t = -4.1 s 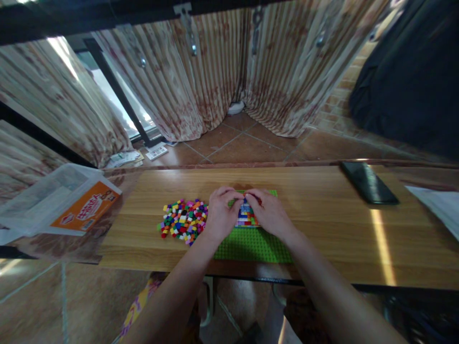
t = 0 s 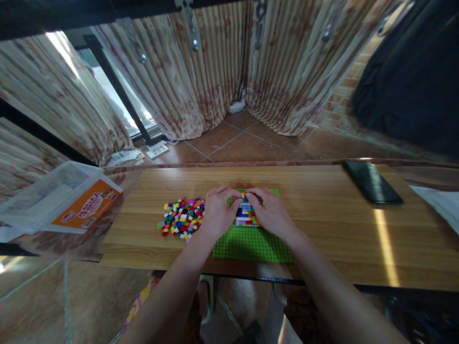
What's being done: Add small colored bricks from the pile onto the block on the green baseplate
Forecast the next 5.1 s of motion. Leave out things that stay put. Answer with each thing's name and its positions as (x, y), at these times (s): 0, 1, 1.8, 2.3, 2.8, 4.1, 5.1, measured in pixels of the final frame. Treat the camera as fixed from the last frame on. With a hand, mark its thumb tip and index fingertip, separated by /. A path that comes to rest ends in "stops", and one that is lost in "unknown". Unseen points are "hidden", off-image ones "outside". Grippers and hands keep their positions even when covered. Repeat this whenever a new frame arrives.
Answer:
left hand: (240, 199)/(242, 200) (237, 200)/(238, 199) (239, 200)/(241, 199) (237, 200)/(240, 199) (235, 201)/(238, 196) (224, 182)/(227, 185) (210, 182)/(213, 181)
right hand: (248, 195)/(244, 196) (248, 195)/(244, 196) (245, 197)/(243, 196) (245, 198)/(243, 196) (244, 197)/(243, 195) (261, 185)/(254, 186) (208, 236)/(209, 238)

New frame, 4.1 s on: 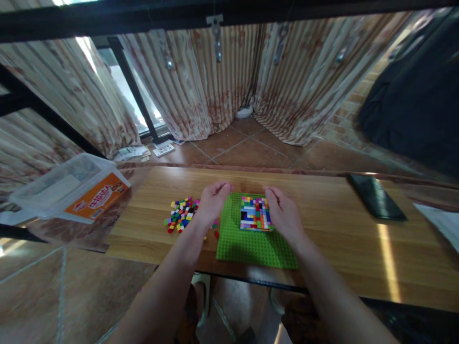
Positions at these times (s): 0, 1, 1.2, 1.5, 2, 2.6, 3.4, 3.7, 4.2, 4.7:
small red brick: (217, 235) (213, 236) (238, 215) (259, 200) (253, 203) (253, 203) hidden hidden hidden hidden
left hand: (233, 185)/(235, 187) (219, 184)/(221, 183) (223, 185)/(225, 185) (234, 192)/(237, 193) (238, 198)/(241, 199) (242, 200)/(247, 201) (242, 200)/(247, 201) (240, 200)/(246, 201) (209, 199)/(216, 199) (213, 205)/(216, 210)
right hand: (268, 190)/(261, 190) (213, 236)/(213, 238) (237, 217)/(234, 217) (260, 202)/(259, 200) (255, 203)/(252, 203) (254, 202)/(250, 206) (258, 197)/(257, 196) (256, 199)/(256, 197) (257, 197)/(256, 197) (263, 192)/(260, 195)

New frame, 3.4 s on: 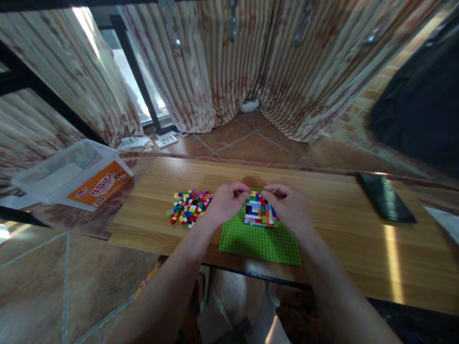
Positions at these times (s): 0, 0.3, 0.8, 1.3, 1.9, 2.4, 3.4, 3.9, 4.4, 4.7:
left hand: (247, 194)/(252, 195) (245, 194)/(251, 196) (213, 191)/(219, 192) (216, 198)/(219, 203) (252, 198)/(257, 199) (259, 198)/(262, 199) (255, 201)/(255, 195) (253, 198)/(252, 191) (214, 204)/(218, 206) (214, 205)/(217, 206)
right hand: (264, 192)/(263, 190) (261, 194)/(261, 192) (262, 192)/(261, 192) (269, 187)/(265, 190) (272, 185)/(266, 188) (273, 185)/(267, 188) (269, 187)/(263, 191) stops

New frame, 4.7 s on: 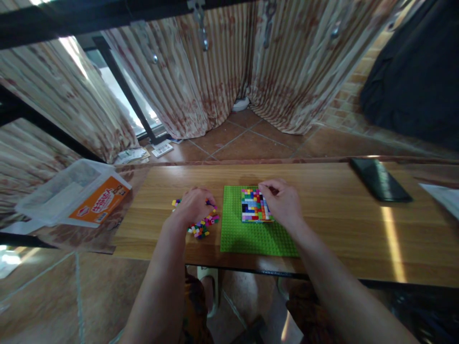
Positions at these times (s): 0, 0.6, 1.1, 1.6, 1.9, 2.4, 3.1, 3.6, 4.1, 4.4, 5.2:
small yellow brick: hidden (222, 202) (233, 196) (249, 198) (249, 197) hidden hidden hidden hidden hidden hidden
small pink brick: hidden hidden hidden hidden hidden hidden (220, 198) (220, 192) (232, 191) (240, 192) (247, 197)
left hand: (212, 207)/(215, 208) (220, 204)/(219, 208) (230, 196)/(232, 197) (250, 202)/(251, 202) (249, 199)/(250, 201) (238, 192)/(242, 195) (219, 200)/(223, 202) (220, 195)/(224, 197) (233, 195)/(236, 195) (238, 194)/(241, 196) (245, 198)/(251, 201)
right hand: (261, 187)/(258, 191) (261, 187)/(257, 191) (261, 186)/(256, 190) (261, 186)/(256, 190) (261, 186)/(256, 190) (253, 191)/(253, 187) (251, 195)/(252, 191) (251, 194)/(252, 192) (251, 194)/(251, 192) (258, 185)/(254, 189) (259, 186)/(254, 191)

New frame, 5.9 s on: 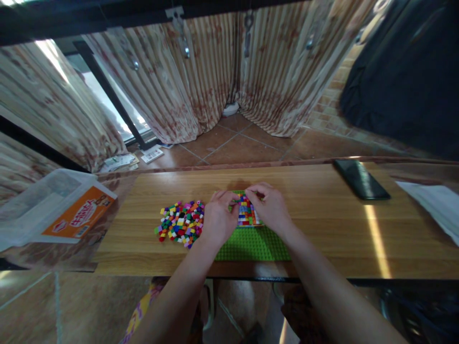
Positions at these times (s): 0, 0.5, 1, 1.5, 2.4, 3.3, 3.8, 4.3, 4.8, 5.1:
small magenta brick: hidden hidden hidden hidden (210, 210) (224, 200) (232, 206) (235, 205) (237, 201) (238, 201)
left hand: (236, 205)/(241, 203) (236, 205)/(240, 204) (217, 201)/(223, 200) (202, 229)/(208, 227) (207, 211)/(211, 214) (223, 201)/(229, 203) (232, 207)/(233, 211) (235, 206)/(231, 214) (237, 202)/(230, 213) (238, 201)/(228, 214)
right hand: (248, 192)/(244, 196) (241, 200)/(240, 196) (239, 200)/(239, 198) (240, 199)/(241, 197) (241, 198)/(241, 197) (243, 195)/(240, 198) stops

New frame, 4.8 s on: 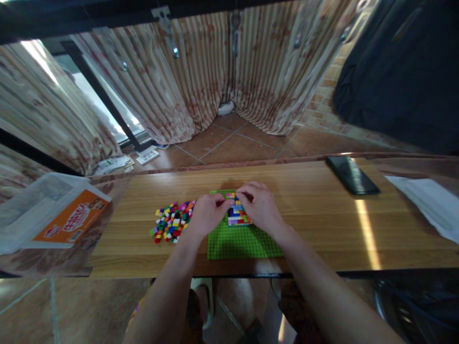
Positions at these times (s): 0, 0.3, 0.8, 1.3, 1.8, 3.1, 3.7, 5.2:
small magenta brick: (232, 201) (233, 200) (225, 195) (221, 197) (223, 201) (227, 204) (232, 204) hidden
left hand: (232, 201)/(226, 212) (233, 200)/(224, 214) (226, 195)/(219, 210) (219, 200)/(226, 199) (222, 207)/(226, 205) (225, 205)/(226, 206) (231, 204)/(229, 206) (227, 197)/(228, 192)
right hand: (239, 194)/(235, 197) (239, 193)/(236, 198) (237, 195)/(233, 198) (231, 198)/(231, 196) (232, 198)/(230, 198) (238, 191)/(234, 197) (238, 191)/(234, 198) (248, 186)/(243, 189)

